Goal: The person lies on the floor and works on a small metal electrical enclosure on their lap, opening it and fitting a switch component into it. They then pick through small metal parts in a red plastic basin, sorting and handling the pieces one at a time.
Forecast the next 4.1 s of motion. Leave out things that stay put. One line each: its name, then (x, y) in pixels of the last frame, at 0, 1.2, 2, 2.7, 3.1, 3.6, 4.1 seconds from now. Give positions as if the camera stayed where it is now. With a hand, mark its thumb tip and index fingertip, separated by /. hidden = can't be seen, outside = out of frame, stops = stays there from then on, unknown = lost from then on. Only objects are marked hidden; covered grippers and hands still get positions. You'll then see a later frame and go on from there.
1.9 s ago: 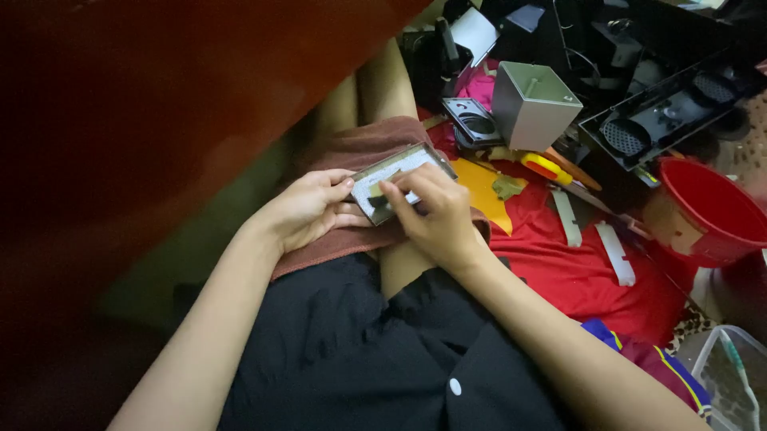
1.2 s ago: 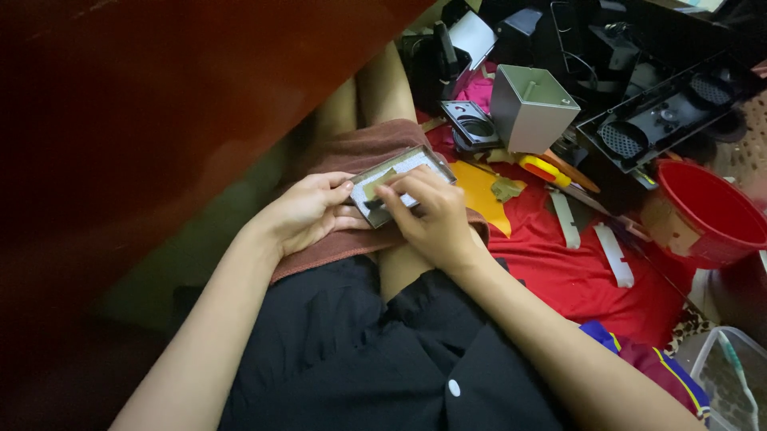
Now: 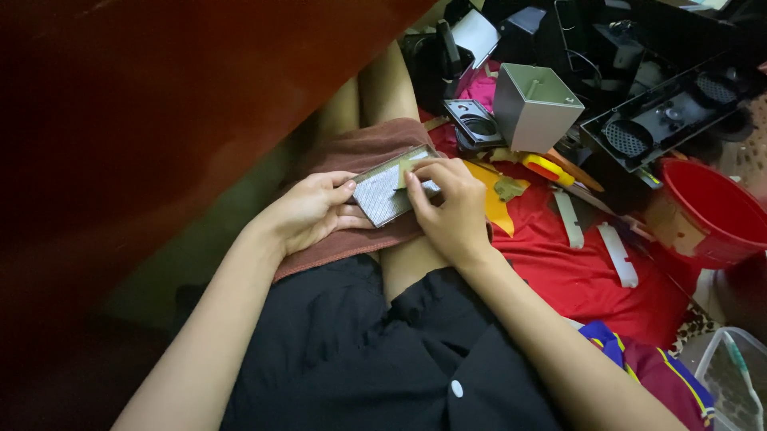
brown towel: (355, 164) (355, 164) (413, 208) (395, 230) (407, 223) stops
left hand: (352, 181)/(371, 179) (348, 179)/(367, 173) (338, 180)/(356, 176) (341, 194)/(356, 198) (345, 191)/(359, 196) stops
right hand: (407, 172)/(414, 182) (518, 209)/(511, 205) (488, 133)/(493, 138) (388, 178)/(401, 179) (488, 146)/(490, 151) (421, 162)/(429, 149) (422, 157)/(426, 162)

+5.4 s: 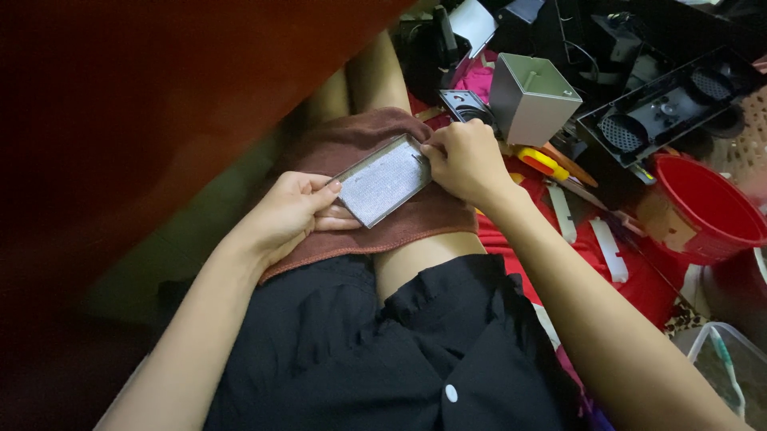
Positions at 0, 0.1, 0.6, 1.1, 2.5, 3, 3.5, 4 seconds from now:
right hand: (429, 150)/(428, 150) (430, 148)/(428, 150) (426, 151)/(430, 151) (427, 154)/(429, 151) (479, 163)/(481, 187) (442, 181)/(463, 206) (483, 202)/(498, 230) (443, 181)/(440, 171)

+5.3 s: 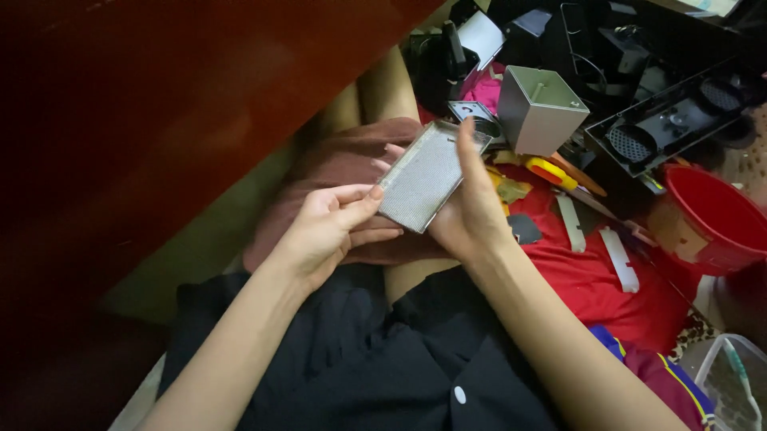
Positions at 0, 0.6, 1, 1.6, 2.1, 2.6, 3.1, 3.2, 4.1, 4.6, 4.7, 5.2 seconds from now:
rectangular metal speaker grille: (429, 175) (445, 127) (416, 153) (423, 156) (422, 155) (405, 165) (399, 171) (398, 173) (576, 236) (579, 245) stops
brown towel: (348, 174) (348, 174) (348, 174) (348, 174) (338, 184) (329, 179) (325, 175) (328, 176) (384, 182) (384, 181) (385, 182) (380, 177)
left hand: (381, 188)/(390, 193) (405, 215)/(427, 238) (401, 213)/(406, 242) (371, 182)/(389, 204) (360, 162)/(377, 196) (353, 155)/(387, 166) (332, 161)/(376, 163) (340, 162)/(381, 164) (330, 199)/(352, 206) (323, 204)/(347, 209) (345, 191)/(351, 203) (403, 213)/(419, 268)
right hand: (482, 116)/(420, 131) (408, 162)/(446, 89) (382, 186)/(409, 116) (390, 184)/(421, 125) (392, 183)/(421, 124) (371, 201)/(393, 130) (363, 209)/(383, 132) (365, 208)/(384, 135) (596, 211)/(591, 227) (601, 214)/(613, 216) (558, 199)/(562, 192) (438, 242)/(448, 179)

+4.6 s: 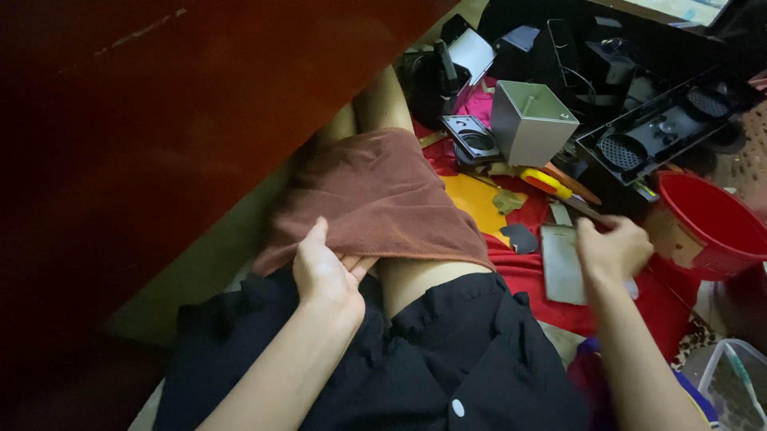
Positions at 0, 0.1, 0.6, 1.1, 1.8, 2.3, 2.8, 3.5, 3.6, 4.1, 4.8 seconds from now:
brown towel: (372, 204) (372, 204) (368, 203) (375, 226) (391, 230) (366, 210) stops
silver box enclosure: (533, 123) (533, 123) (533, 123) (533, 123) (533, 123) (530, 116) (527, 118) (524, 203) (519, 200) (516, 192) (508, 201)
left hand: (314, 223)/(338, 226) (336, 210)/(343, 221) (392, 234)/(409, 286) (420, 181)/(418, 165) (427, 181)/(417, 156) (429, 183)/(418, 162) (428, 180)/(419, 160) (482, 162)/(465, 154) (471, 173)/(458, 170) (463, 180)/(461, 178) (453, 191)/(450, 185)
right hand: (589, 222)/(601, 223) (547, 209)/(550, 202) (429, 257)/(438, 194) (453, 252)/(481, 265) (510, 265)/(510, 279) (487, 132)/(522, 99) (517, 130)/(524, 135) (519, 222)/(518, 231) (505, 233)/(507, 236) (514, 235)/(553, 201) (491, 251)/(546, 206)

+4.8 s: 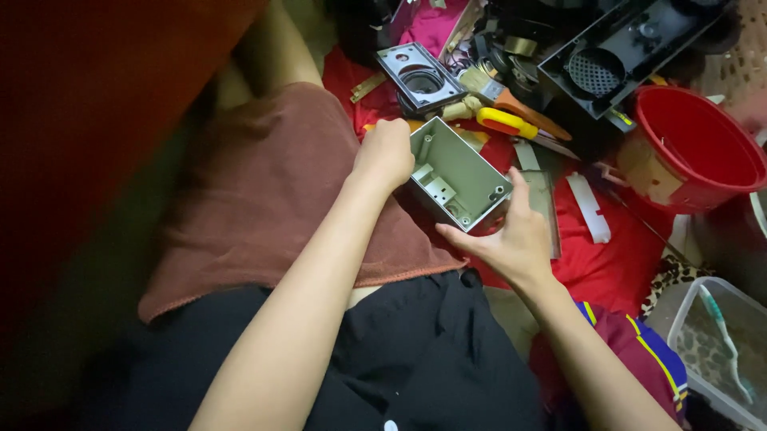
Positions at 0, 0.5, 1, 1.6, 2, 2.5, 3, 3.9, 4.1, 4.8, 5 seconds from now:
silver box enclosure: (454, 178) (445, 177) (447, 175) (447, 176) (446, 183) (442, 183) (440, 185) (443, 180) (443, 177) (441, 184) (441, 184)
orange-handled paintbrush: (507, 99) (507, 99) (507, 99) (507, 99) (507, 99) (498, 99) (498, 105) (498, 162) (491, 170) stops
left hand: (402, 155)/(400, 145) (392, 157)/(393, 148) (409, 159)/(397, 137) (412, 160)/(394, 141) (425, 116)/(395, 114) (413, 104)/(386, 114) (412, 119)/(394, 125) (393, 114)/(386, 120) (394, 114)/(386, 120) (395, 118)/(375, 130) (392, 121)/(375, 131)
right hand: (447, 228)/(513, 164) (438, 229)/(489, 169) (433, 231)/(492, 163) (437, 231)/(493, 158) (528, 156)/(522, 167) (500, 117)/(507, 108) (481, 129)/(503, 127) (495, 134)/(498, 123) (483, 116)/(487, 107) (445, 103)/(446, 95) (469, 67)/(474, 68)

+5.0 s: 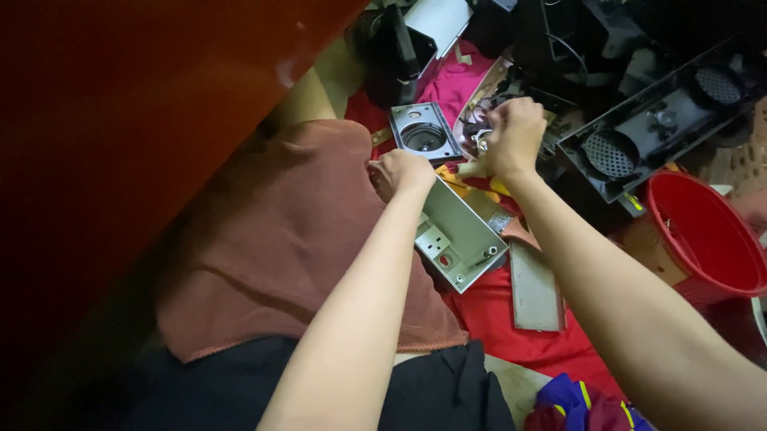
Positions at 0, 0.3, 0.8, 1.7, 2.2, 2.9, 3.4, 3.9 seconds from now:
silver box enclosure: (457, 237) (452, 237) (452, 235) (476, 263) stops
small black component with wire: hidden hidden hidden hidden hidden (494, 264) (530, 265) (540, 333)
left hand: (410, 164)/(391, 170) (411, 164)/(389, 169) (412, 164)/(387, 168) (459, 182)/(471, 137) (501, 196)/(510, 209) (437, 182)/(458, 183) (474, 187)/(484, 209) (504, 234)/(496, 253)
right hand: (491, 117)/(497, 120) (506, 127)/(505, 131) (472, 97)/(474, 96) (512, 190)/(507, 195) (539, 213)/(534, 200) (479, 281)/(477, 241) (505, 293)/(522, 234) (518, 251)/(503, 279)

